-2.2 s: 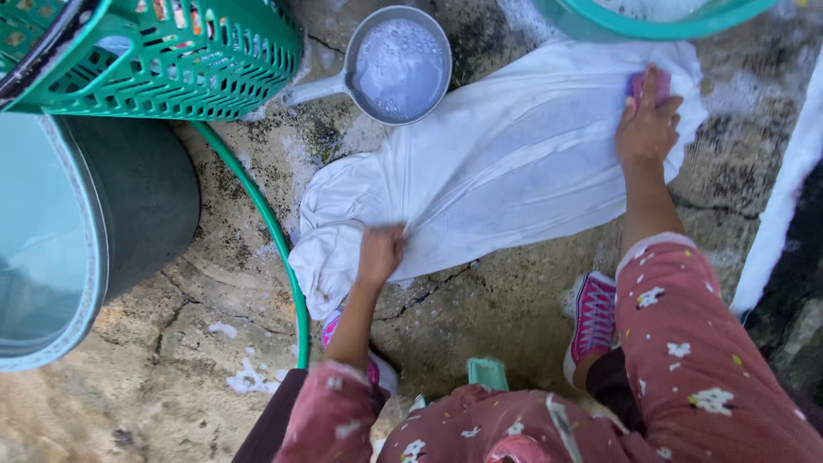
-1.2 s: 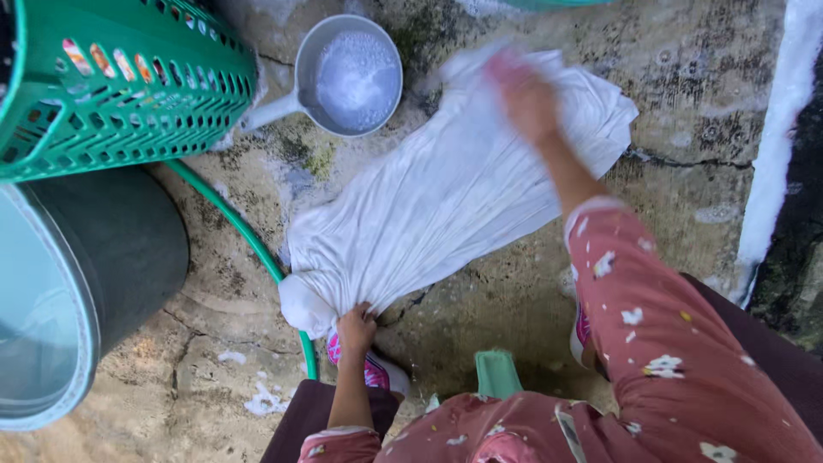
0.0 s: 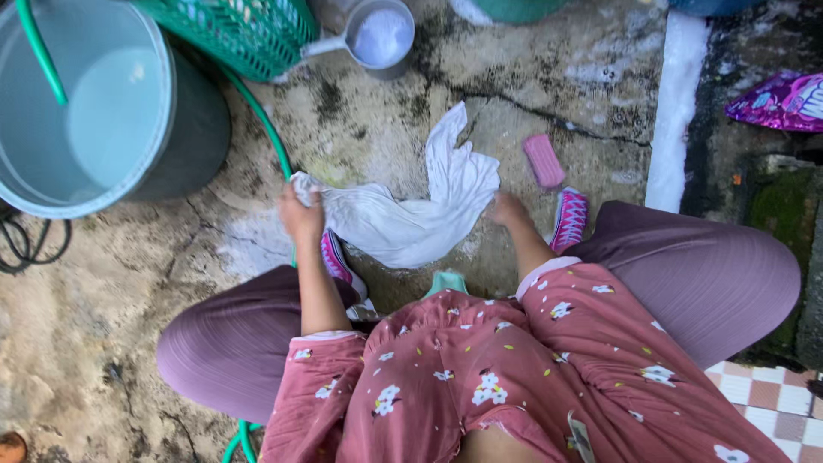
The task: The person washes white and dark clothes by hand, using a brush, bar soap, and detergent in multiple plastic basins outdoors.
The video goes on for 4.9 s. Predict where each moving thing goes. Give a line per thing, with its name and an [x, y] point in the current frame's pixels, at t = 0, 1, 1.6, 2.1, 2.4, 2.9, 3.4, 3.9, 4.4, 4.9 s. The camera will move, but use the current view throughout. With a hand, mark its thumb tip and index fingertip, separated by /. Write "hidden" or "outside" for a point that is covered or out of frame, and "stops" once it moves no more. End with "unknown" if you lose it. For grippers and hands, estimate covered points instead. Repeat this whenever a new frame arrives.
white leaf-patterned garment: [411, 216] [366, 246] [371, 258] [382, 284] [354, 267] [371, 260] [373, 277] [372, 251] [381, 275] [329, 258]
left hand: [315, 190]/[291, 180] [421, 219]/[419, 211] [373, 200]/[389, 193] [414, 255]/[416, 249] [205, 279]/[215, 237] [420, 223]/[430, 220] [353, 239]/[358, 236] [352, 223]/[372, 211] [443, 259]/[401, 200] [208, 277]/[217, 223]
right hand: [488, 220]/[493, 185] [409, 228]/[401, 201] [379, 273]/[377, 257] [403, 247]/[413, 227] [426, 251]/[428, 234] [428, 209]/[434, 212] [419, 244]/[431, 229] [376, 262]/[368, 247] [428, 221]/[446, 216] [417, 250]/[422, 238]

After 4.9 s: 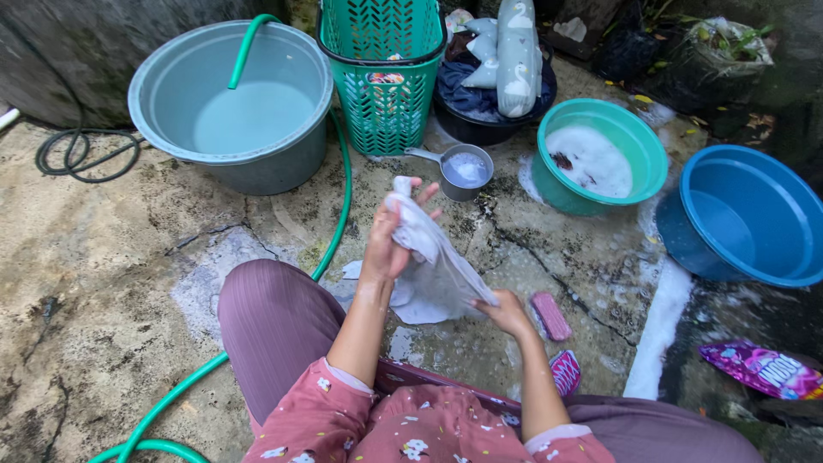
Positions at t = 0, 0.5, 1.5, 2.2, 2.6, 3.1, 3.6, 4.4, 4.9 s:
white leaf-patterned garment: [431, 264] [443, 293] [432, 288] [427, 257] [448, 286] [466, 257] [461, 293] [475, 269] [481, 230]
left hand: [404, 211]/[420, 187] [468, 262]/[473, 267] [451, 260]/[455, 262] [417, 210]/[429, 209] [447, 260]/[458, 265] [429, 227]/[454, 226] [439, 245]/[453, 249] [431, 246]/[436, 237] unknown
right hand: [471, 305]/[476, 300] [493, 271]/[488, 274] [458, 278]/[452, 282] [454, 296]/[450, 289] [455, 281]/[460, 272] [453, 297]/[461, 281] [460, 290]/[465, 276] [530, 268]/[540, 268] [575, 275]/[573, 269]

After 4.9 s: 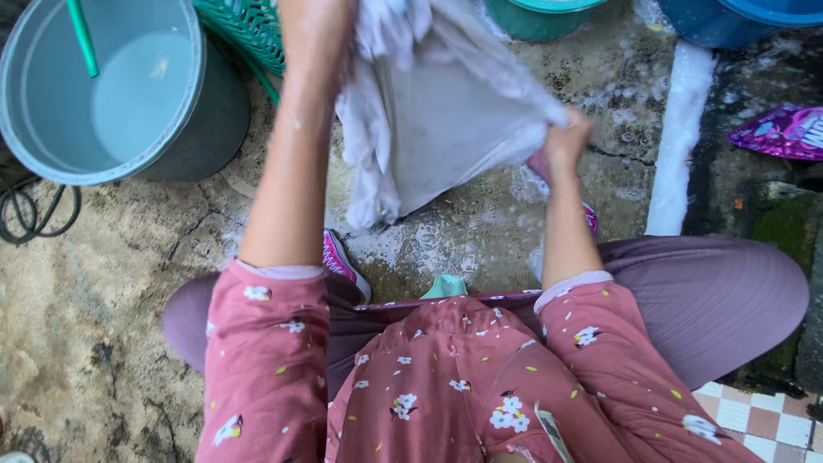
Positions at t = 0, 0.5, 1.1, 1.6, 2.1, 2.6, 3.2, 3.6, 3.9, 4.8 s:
white leaf-patterned garment: [431, 109] [386, 42] [483, 138] [471, 145] [461, 161] stops
pink scrub brush: [538, 165] [538, 165] [544, 165] [538, 192] [509, 125] [507, 118] [506, 115] [464, 136] [568, 102] [470, 118]
right hand: [553, 117]/[549, 110] [651, 50]/[658, 41] [534, 185]/[550, 168] [540, 206]/[544, 194] [498, 151]/[512, 130] [500, 149]/[513, 127] [497, 147]/[511, 129] [455, 155]/[450, 156] [544, 124]/[547, 117] [467, 141]/[464, 143]

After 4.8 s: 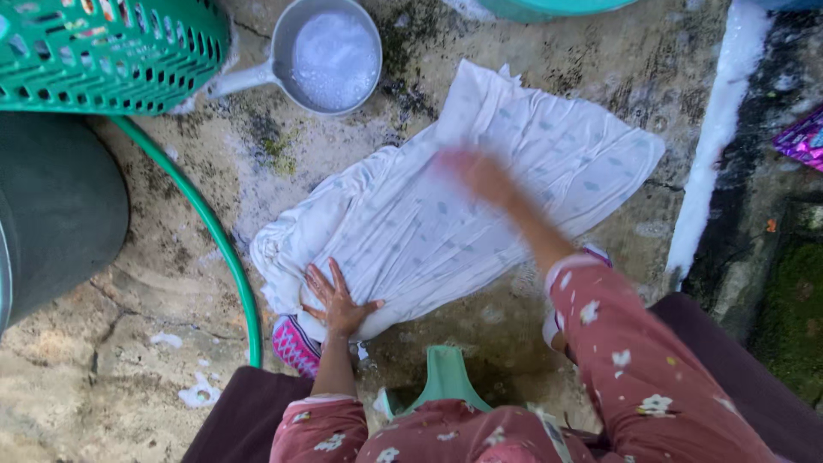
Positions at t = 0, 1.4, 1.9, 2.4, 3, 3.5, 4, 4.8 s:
white leaf-patterned garment: [450, 206] [443, 195] [440, 185] [445, 182] [443, 181] [449, 184] [444, 183] [432, 192]
pink scrub brush: [454, 165] [497, 50] [549, 101] [533, 118] [441, 174] [443, 186] [472, 154] [592, 124]
left hand: [383, 306]/[324, 261] [279, 176]/[267, 176] [368, 242]/[339, 199] [318, 51]/[320, 60] [390, 258]/[340, 214] [385, 260]/[336, 212] [381, 264]/[331, 219] [341, 246]/[304, 217]
right hand: [452, 176]/[447, 173] [484, 67]/[501, 24] [529, 110]/[537, 83] [512, 137]/[520, 106] [431, 177]/[443, 157] [449, 184]/[451, 176] [502, 154]/[505, 128] [543, 141]/[557, 117]

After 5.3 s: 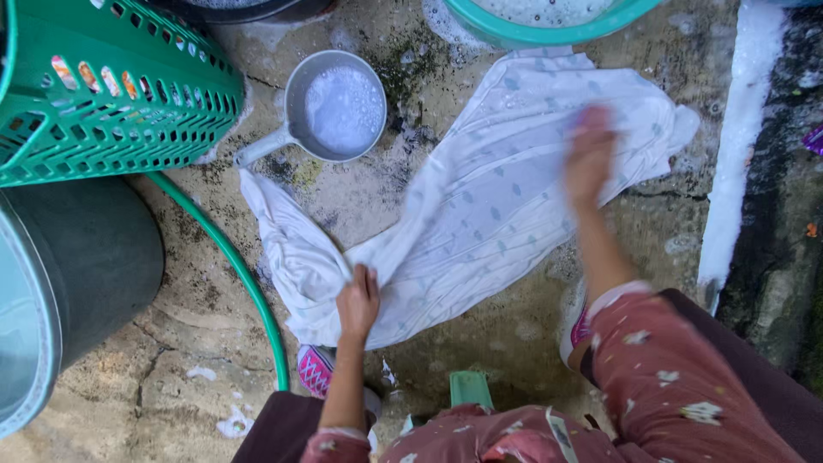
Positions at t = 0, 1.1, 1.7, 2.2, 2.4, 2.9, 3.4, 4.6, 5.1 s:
white leaf-patterned garment: [463, 212] [454, 249] [455, 258] [416, 261] [416, 261] [461, 218] [452, 210] [443, 213] [451, 210]
pink scrub brush: [590, 125] [608, 133] [622, 120] [675, 37] outside [642, 169] [489, 204] [495, 153] [533, 163]
left hand: [373, 270]/[366, 269] [361, 304]/[354, 305] [373, 304]/[364, 308] [277, 308]/[268, 302] [285, 371]/[278, 358] [405, 305]/[387, 282] [350, 160]/[354, 161] [395, 325]/[346, 285] [400, 323]/[350, 283]
right hand: [596, 128]/[616, 100] [602, 133]/[622, 121] [621, 107]/[626, 122] [668, 4]/[665, 7] outside [616, 180]/[653, 170] [476, 226]/[474, 189] [479, 170]/[474, 155] [515, 183]/[516, 166]

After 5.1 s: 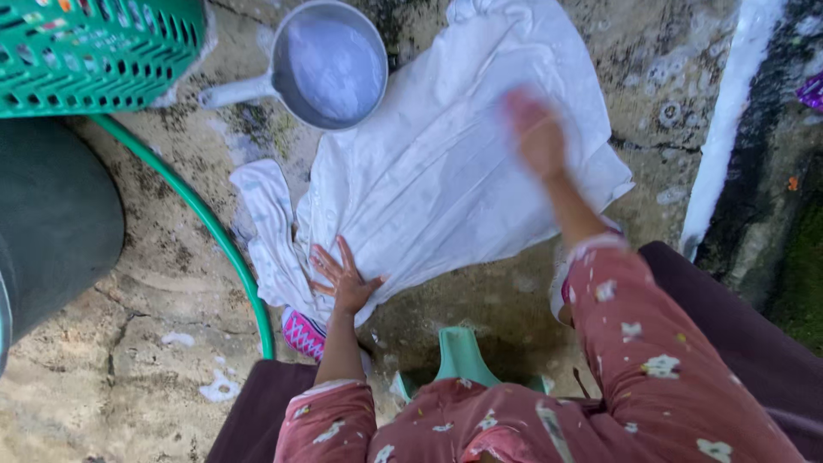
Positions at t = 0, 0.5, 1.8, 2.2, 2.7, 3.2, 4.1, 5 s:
white leaf-patterned garment: [437, 167] [438, 165] [448, 171] [449, 167] [455, 153] [453, 171] [483, 219] [458, 194]
pink scrub brush: [519, 111] [505, 110] [442, 225] [635, 122] [606, 18] [584, 39] [678, 225] [552, 44]
left hand: [388, 281]/[337, 241] [389, 279]/[337, 239] [387, 284]/[338, 241] [391, 280]/[340, 240] [396, 277]/[346, 235] [378, 229]/[343, 201] [417, 306]/[418, 287] [317, 160]/[296, 156]
right hand: [502, 132]/[503, 116] [494, 139]/[494, 121] [524, 173]/[524, 154] [593, 131]/[598, 113] [590, 12]/outside [575, 37]/[591, 21] [662, 207]/[680, 207] [536, 46]/[562, 27]

